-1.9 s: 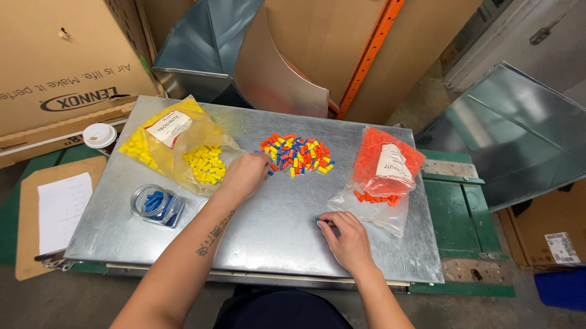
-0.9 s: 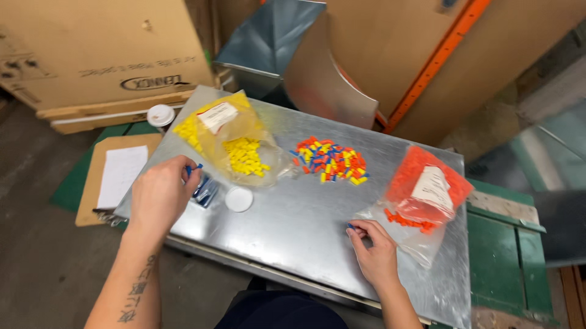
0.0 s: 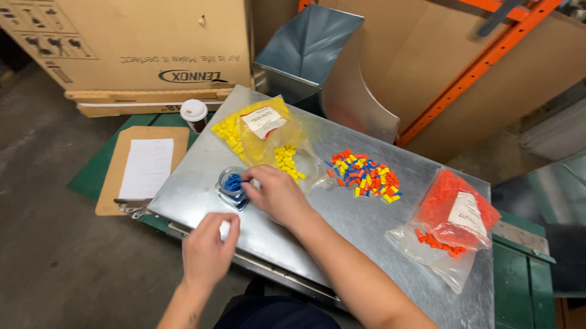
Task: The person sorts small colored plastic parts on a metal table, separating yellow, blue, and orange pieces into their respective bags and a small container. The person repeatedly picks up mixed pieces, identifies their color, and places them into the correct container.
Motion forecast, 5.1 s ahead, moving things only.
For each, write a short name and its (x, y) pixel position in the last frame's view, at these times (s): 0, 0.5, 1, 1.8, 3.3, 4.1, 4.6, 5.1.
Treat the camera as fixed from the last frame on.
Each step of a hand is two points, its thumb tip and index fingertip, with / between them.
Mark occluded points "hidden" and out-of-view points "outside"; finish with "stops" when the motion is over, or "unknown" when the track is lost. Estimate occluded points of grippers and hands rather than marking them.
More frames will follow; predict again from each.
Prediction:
orange wire nut: (331, 173) (332, 173) (350, 210) hidden hidden hidden hidden hidden
orange wire nut: hidden hidden (336, 163) (429, 246) hidden hidden hidden hidden
blue plastic piece: hidden hidden hidden (346, 164) (284, 168) hidden hidden hidden
blue plastic piece: hidden hidden (334, 190) (334, 190) (355, 202) (289, 188) hidden hidden
left hand: (239, 218)/(237, 218) (296, 216)/(297, 208) (332, 172)/(334, 172) (422, 241)/(420, 232) (282, 177)/(279, 173) (243, 207)/(245, 205) (281, 224)/(273, 231) (339, 177)/(339, 166)
right hand: (248, 183)/(245, 178) (332, 182)/(333, 179) (359, 216)/(362, 212) (443, 277)/(452, 290) (360, 203)/(362, 199) (283, 183)/(284, 179) (255, 182)/(255, 176) (386, 242)/(386, 237)

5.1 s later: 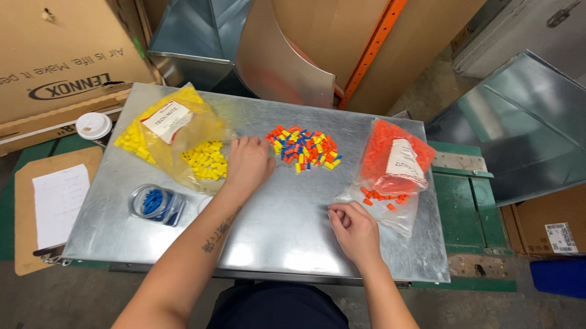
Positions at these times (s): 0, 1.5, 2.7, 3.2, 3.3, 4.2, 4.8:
yellow wire nut: hidden hidden (277, 146) (277, 149) (277, 149) (228, 165) hidden
left hand: (272, 160)/(269, 149) (251, 229)/(248, 231) (242, 233)/(241, 233) (241, 232)/(239, 233) (240, 232)/(238, 233) (243, 233)/(244, 231) (276, 176)/(276, 154)
right hand: (331, 214)/(330, 210) (252, 182)/(249, 172) (273, 154)/(283, 147) (274, 156)/(289, 154) (276, 154)/(290, 154) (231, 174)/(235, 166) (333, 209)/(332, 204)

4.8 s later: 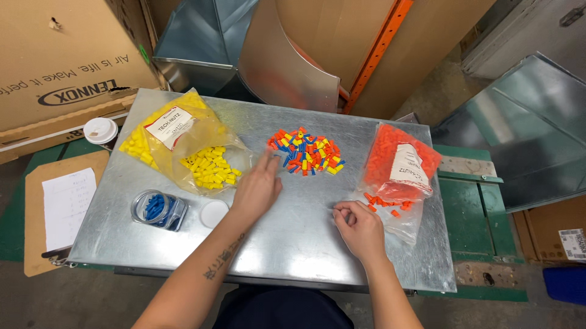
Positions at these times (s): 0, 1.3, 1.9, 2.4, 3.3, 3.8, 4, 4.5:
blue plastic piece: hidden hidden hidden (286, 156) (127, 211) hidden hidden hidden
blue plastic piece: (313, 171) (313, 171) (313, 171) (320, 173) (308, 181) (170, 201) hidden hidden
orange wire nut: hidden hidden hidden hidden hidden (286, 200) (286, 200) (318, 206)
left hand: (278, 182)/(279, 159) (294, 166)/(285, 154) (295, 164)/(280, 161) (283, 167)/(277, 165) (129, 218)/(129, 213) (128, 257)/(115, 266) (147, 267)/(145, 253) (258, 213)/(259, 201)
right hand: (336, 215)/(335, 211) (351, 228)/(350, 227) (343, 226)/(340, 225) (318, 179)/(320, 174) (300, 196)/(304, 194) (154, 215)/(157, 208) (213, 209)/(211, 209) (316, 210)/(317, 205)

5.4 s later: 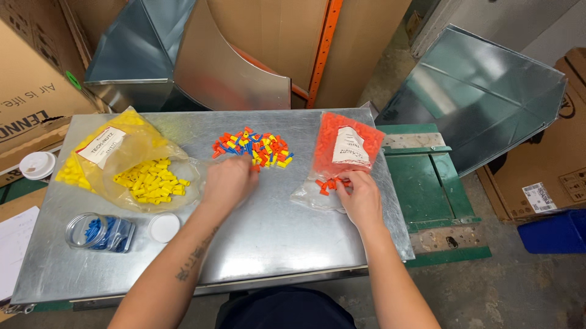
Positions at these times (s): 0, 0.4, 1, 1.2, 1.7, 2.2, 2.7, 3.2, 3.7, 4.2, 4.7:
orange wire nut: (255, 168) (323, 187) hidden hidden hidden hidden hidden hidden hidden hidden hidden
orange wire nut: hidden hidden (248, 167) (251, 169) (245, 177) (306, 197) hidden hidden hidden hidden hidden
orange wire nut: hidden hidden hidden hidden (261, 170) (343, 193) hidden hidden hidden hidden hidden
left hand: (252, 176)/(247, 173) (316, 192)/(314, 187) (254, 169)/(242, 172) (256, 172)/(246, 172) (248, 182)/(243, 184) (304, 201)/(303, 197) (327, 185)/(324, 182) (246, 165)/(240, 155) (243, 165)/(239, 152) (244, 167)/(245, 158) (235, 166)/(235, 161)
right hand: (339, 186)/(340, 182) (347, 198)/(346, 196) (302, 211)/(301, 206) (277, 190)/(278, 183) (262, 174)/(266, 171) (338, 192)/(340, 189) (347, 214)/(347, 209) (303, 214)/(301, 210) (269, 176)/(265, 167) (264, 169)/(261, 156) (266, 169)/(265, 162)

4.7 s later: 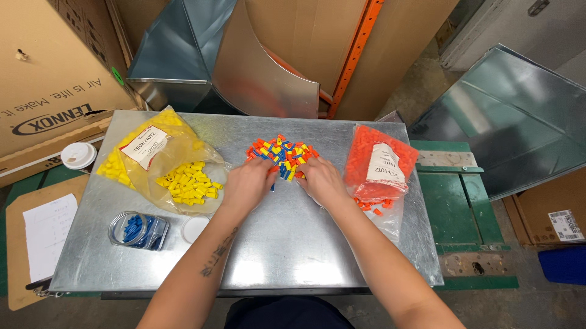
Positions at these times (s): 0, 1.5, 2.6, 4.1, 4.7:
orange wire nut: (299, 175) (392, 191) hidden hidden hidden
left hand: (273, 177)/(273, 171) (367, 195)/(364, 193) (253, 168)/(248, 151) (251, 169)/(252, 160) (249, 172)/(253, 170)
right hand: (301, 181)/(300, 173) (390, 196)/(391, 191) (371, 196)/(374, 197) (335, 183)/(337, 175) (323, 185)/(321, 177)

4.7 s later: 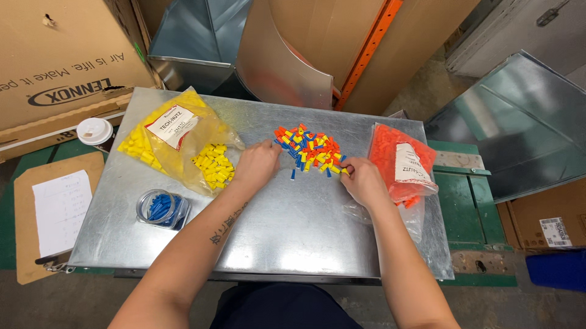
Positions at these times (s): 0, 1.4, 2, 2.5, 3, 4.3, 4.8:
left hand: (272, 159)/(275, 157) (262, 193)/(258, 192) (309, 171)/(304, 166) (310, 166)/(302, 161) (274, 167)/(267, 161) (263, 149)/(263, 156) (273, 155)/(261, 155)
right hand: (345, 177)/(343, 169) (247, 176)/(240, 168) (323, 175)/(326, 165) (317, 175)/(322, 170) (319, 177)/(323, 175) (274, 152)/(276, 147) (281, 158)/(283, 152)

